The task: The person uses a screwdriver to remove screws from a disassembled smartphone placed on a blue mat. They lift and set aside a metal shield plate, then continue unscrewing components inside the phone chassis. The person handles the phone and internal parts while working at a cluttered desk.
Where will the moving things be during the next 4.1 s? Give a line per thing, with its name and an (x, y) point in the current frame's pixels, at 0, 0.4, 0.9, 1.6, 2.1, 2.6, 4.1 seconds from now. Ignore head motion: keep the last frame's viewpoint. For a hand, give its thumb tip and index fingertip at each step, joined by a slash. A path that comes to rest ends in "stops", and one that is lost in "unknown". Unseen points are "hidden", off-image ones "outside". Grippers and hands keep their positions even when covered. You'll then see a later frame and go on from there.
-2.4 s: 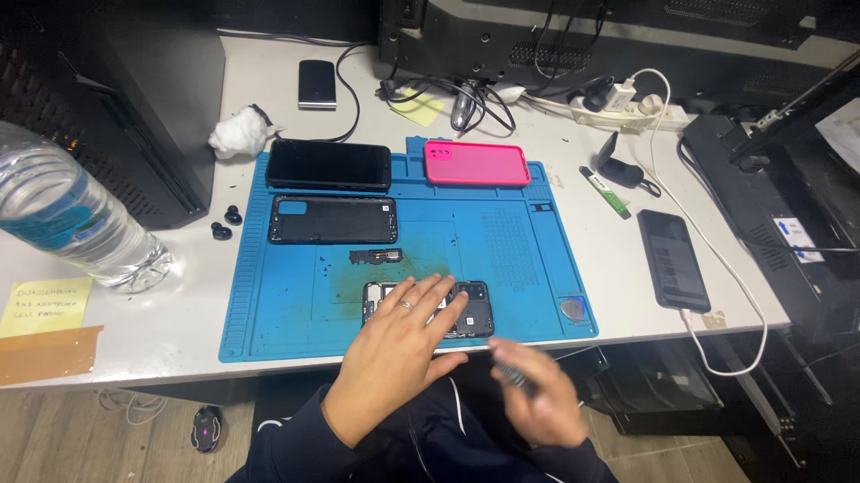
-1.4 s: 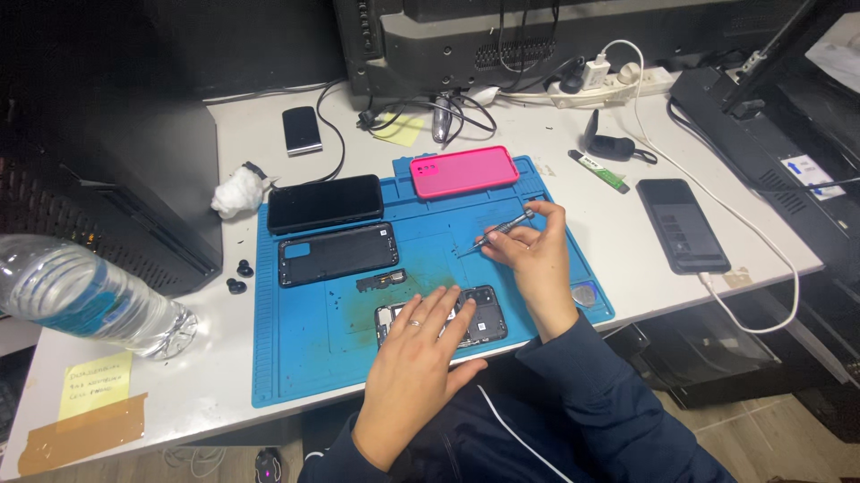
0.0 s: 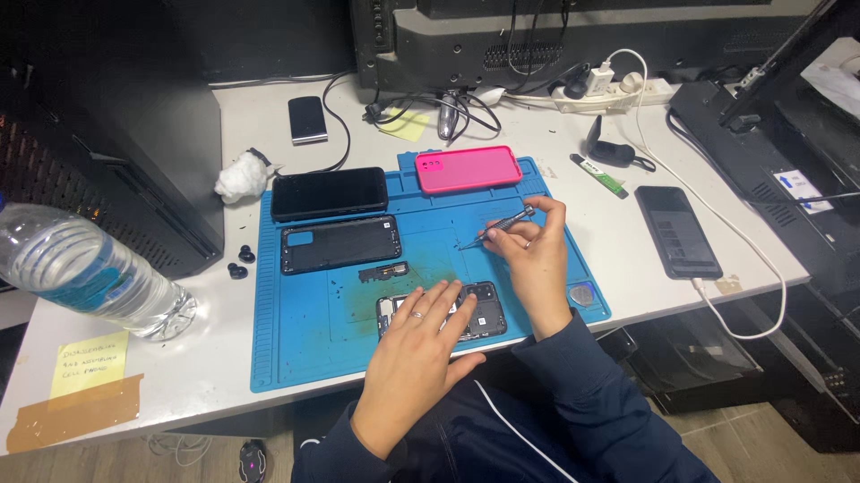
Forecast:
silver precision screwdriver: (501, 225) (504, 228) (501, 229) (512, 226) (532, 235) (538, 279) (530, 285)
left hand: (483, 356)/(473, 298) (483, 356)/(473, 299) (482, 329)/(464, 276) (491, 296)/(456, 258) (474, 319)/(451, 275) (491, 351)/(480, 301) (490, 349)/(478, 300)
right hand: (492, 231)/(524, 207) (494, 229)/(527, 208) (491, 233)/(522, 210) (502, 230)/(538, 202) (521, 241)/(551, 212) (527, 280)/(546, 248) (514, 295)/(533, 259)

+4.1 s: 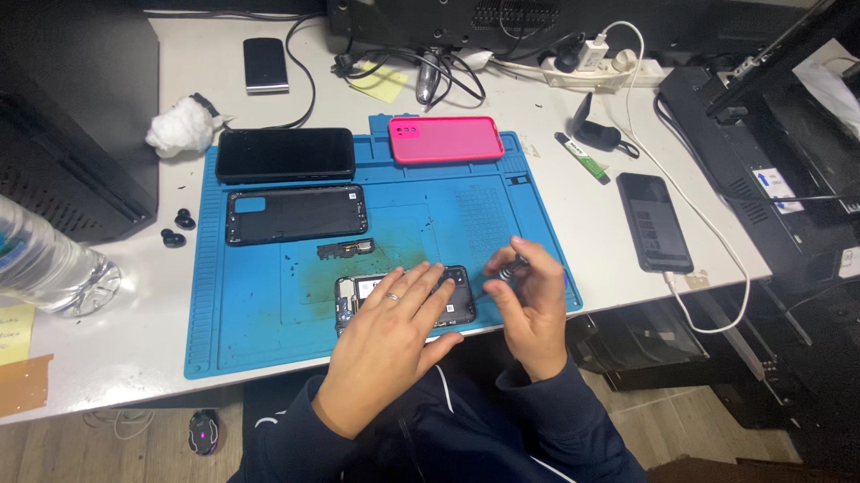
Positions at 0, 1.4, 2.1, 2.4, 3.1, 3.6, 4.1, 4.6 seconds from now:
silver precision screwdriver: (508, 271) (494, 285) (499, 276) (500, 276) (498, 276) (497, 271) (493, 275) (499, 266)
right hand: (490, 281)/(514, 243) (507, 289)/(509, 256) (503, 291)/(514, 242) (508, 290)/(518, 241) (505, 294)/(515, 240) (503, 280)/(511, 236) (499, 291)/(508, 240) (496, 278)/(512, 231)

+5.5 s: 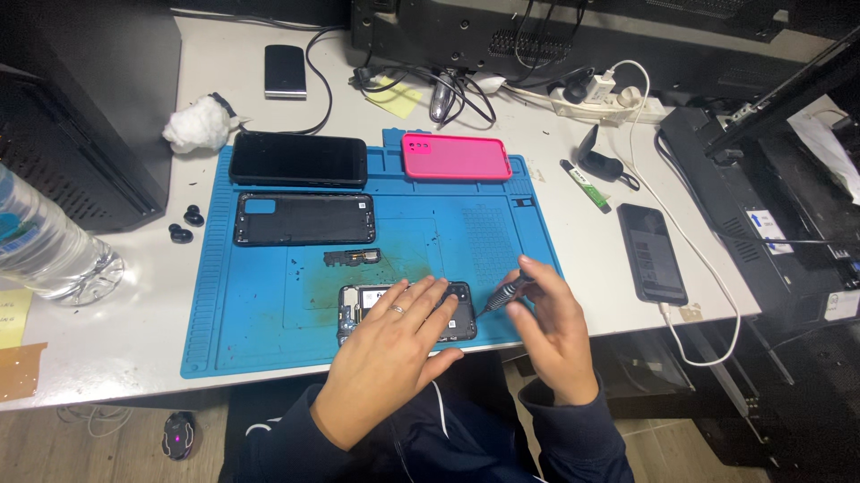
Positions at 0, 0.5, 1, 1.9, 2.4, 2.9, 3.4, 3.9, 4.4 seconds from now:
silver precision screwdriver: (505, 293) (503, 290) (509, 288) (484, 223) (486, 223) (555, 244) (546, 245) (546, 246) (553, 251)
left hand: (462, 353)/(455, 299) (461, 353)/(455, 300) (461, 353)/(455, 300) (461, 351)/(455, 300) (463, 351)/(456, 300) (445, 346)/(444, 266) (462, 298)/(442, 243) (458, 305)/(443, 250) (446, 342)/(444, 277)
right hand: (512, 307)/(520, 262) (499, 306)/(518, 257) (504, 305)/(532, 256) (477, 224)/(511, 201) (483, 221)/(518, 198) (544, 249)/(592, 227) (537, 251)/(582, 225) (536, 252)/(582, 225) (546, 259)/(586, 218)

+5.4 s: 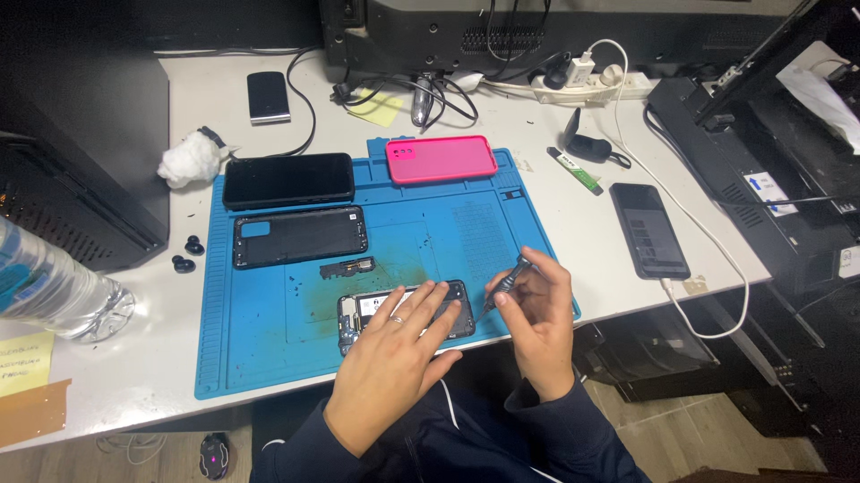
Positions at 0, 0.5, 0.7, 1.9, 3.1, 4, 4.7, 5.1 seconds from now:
silver precision screwdriver: (504, 284) (505, 283) (504, 283) (487, 291) (484, 290) (489, 300) stops
right hand: (499, 294)/(521, 253) (497, 295)/(518, 253) (497, 296)/(516, 256) (472, 307)/(498, 266) (478, 315)/(490, 258) (492, 332)/(502, 276) (473, 320)/(492, 272) (491, 316)/(494, 270)

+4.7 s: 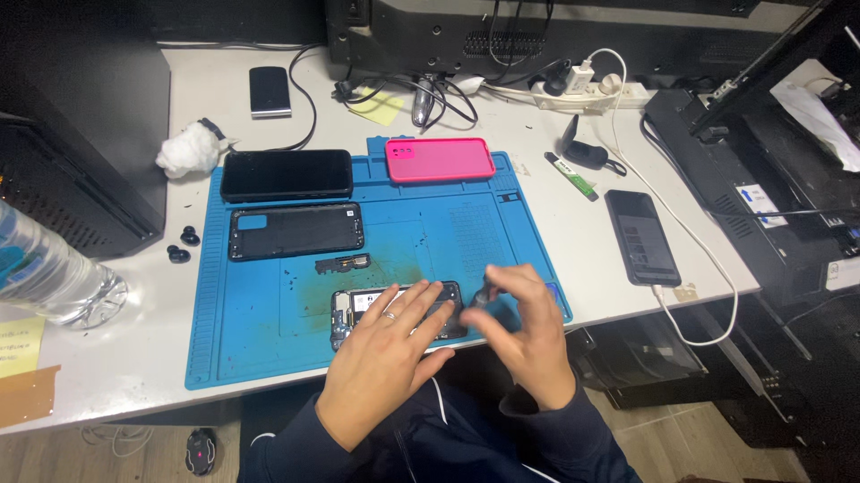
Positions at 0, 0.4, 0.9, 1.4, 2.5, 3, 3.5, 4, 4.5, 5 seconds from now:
silver precision screwdriver: (481, 298) (481, 301) (483, 301) (481, 301) (488, 273) (501, 275) (492, 216) (463, 198) stops
left hand: (452, 351)/(452, 306) (451, 353)/(451, 306) (449, 353)/(451, 307) (457, 361)/(451, 306) (449, 329)/(438, 263) (446, 326)/(440, 270) (446, 325)/(438, 282) (444, 327)/(437, 283) (444, 327)/(438, 284) (397, 251)/(419, 229)
right hand: (467, 320)/(487, 272) (485, 316)/(489, 270) (466, 330)/(496, 277) (474, 329)/(491, 275) (486, 288)/(495, 246) (489, 288)/(520, 245) (481, 223)/(520, 182) (457, 202)/(482, 165) stops

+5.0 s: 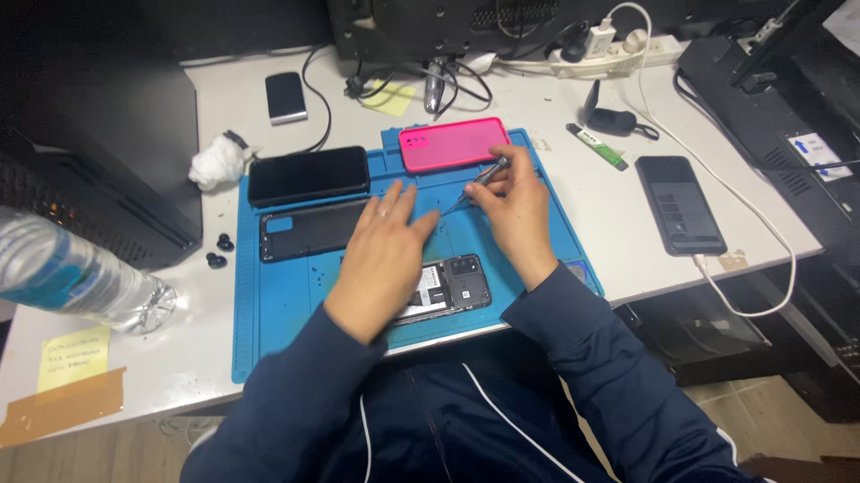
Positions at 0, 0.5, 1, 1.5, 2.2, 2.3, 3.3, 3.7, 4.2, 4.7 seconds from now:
silver precision screwdriver: (477, 184) (488, 179) (526, 217) (503, 359) (492, 355) (490, 354) (486, 354) (484, 355) (487, 358) (491, 359)
left hand: (413, 242)/(434, 218) (404, 231)/(433, 219) (434, 302)/(442, 263) (453, 317)/(458, 265) (443, 319)/(441, 243) (442, 323)/(439, 241) (442, 318)/(446, 250) (442, 319)/(450, 255) (442, 321)/(452, 262) (455, 325)/(453, 264)
right hand: (472, 187)/(495, 152) (485, 182)/(510, 145) (518, 224)/(567, 169) (493, 369)/(501, 360) (489, 368)/(491, 370) (491, 373)/(489, 371) (477, 371)/(470, 370) (473, 376)/(464, 373) (480, 383)/(472, 380) (488, 384)/(475, 378)

